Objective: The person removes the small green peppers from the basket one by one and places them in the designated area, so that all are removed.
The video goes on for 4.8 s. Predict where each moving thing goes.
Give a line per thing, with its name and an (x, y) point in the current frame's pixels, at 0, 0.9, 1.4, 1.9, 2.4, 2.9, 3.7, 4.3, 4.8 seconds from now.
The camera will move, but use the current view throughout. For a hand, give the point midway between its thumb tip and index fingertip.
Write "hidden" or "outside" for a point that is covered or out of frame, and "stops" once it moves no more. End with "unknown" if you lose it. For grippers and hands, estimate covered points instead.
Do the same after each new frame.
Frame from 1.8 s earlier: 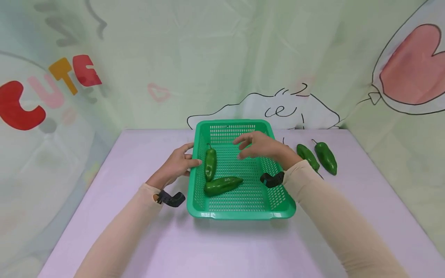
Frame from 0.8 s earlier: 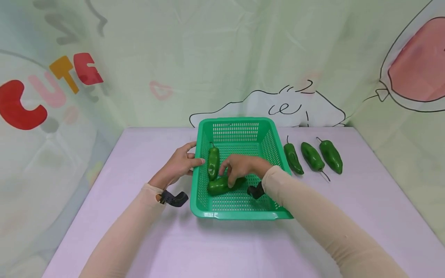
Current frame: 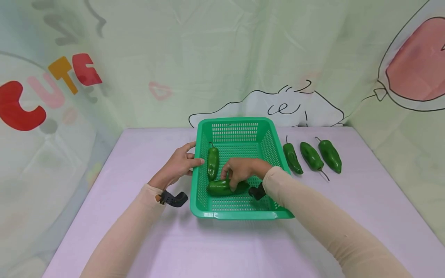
large green pepper: (227, 188) (238, 175) (246, 171) (253, 168) (269, 164) (282, 164) (303, 170) (314, 180) (315, 189)
right hand: (238, 186) (249, 174) (258, 170) (264, 168) (278, 163) (291, 162) (312, 168) (323, 177) (323, 187)

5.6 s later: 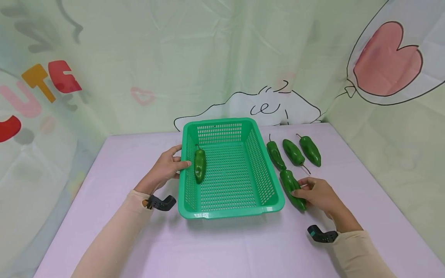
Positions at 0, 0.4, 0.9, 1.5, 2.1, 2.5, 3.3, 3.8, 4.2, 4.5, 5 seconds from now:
slim green pepper with stem: (200, 165) (200, 165) (200, 165) (200, 165) (200, 165) (200, 165) (201, 166) (203, 163) (204, 160) (205, 159) (214, 156)
right hand: (305, 190) (305, 191) (308, 183) (267, 144) (222, 140) (212, 151) (209, 161) (213, 159) (215, 151) (216, 150) (223, 148)

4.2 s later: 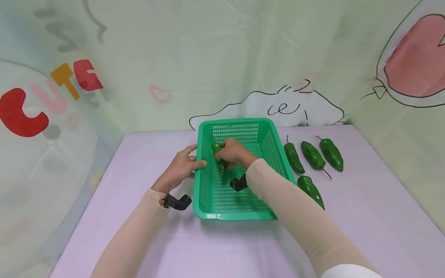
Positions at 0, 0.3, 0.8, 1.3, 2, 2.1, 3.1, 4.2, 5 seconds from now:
slim green pepper with stem: (219, 160) (220, 159) (229, 156) (237, 156) (247, 156) (249, 156) (264, 157) (288, 162) (308, 171)
right hand: (230, 151) (232, 150) (238, 148) (246, 148) (257, 147) (259, 147) (276, 149) (300, 155) (322, 163)

